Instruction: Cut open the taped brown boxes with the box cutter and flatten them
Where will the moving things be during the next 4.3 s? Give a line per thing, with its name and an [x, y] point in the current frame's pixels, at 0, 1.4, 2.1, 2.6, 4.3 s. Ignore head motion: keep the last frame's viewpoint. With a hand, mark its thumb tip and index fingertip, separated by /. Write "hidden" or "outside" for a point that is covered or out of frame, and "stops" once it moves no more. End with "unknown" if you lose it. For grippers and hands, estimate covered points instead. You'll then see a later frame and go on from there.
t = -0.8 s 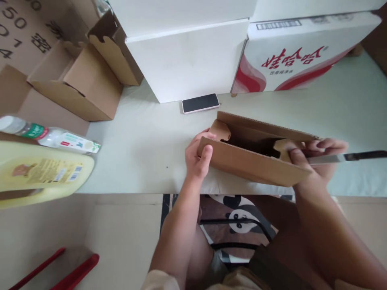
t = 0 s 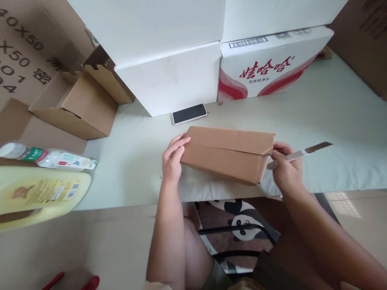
small taped brown cardboard box: [227, 153] [245, 143] [232, 154] stops
white-handled box cutter: [298, 155] [326, 167] [330, 160] [328, 176] hidden
left hand: [183, 145]/[189, 140] [214, 147]/[219, 161] [210, 158]/[217, 144] stops
right hand: [271, 151]/[268, 148] [280, 155]/[271, 151] [288, 149]/[280, 151] [299, 167]/[301, 155] unknown

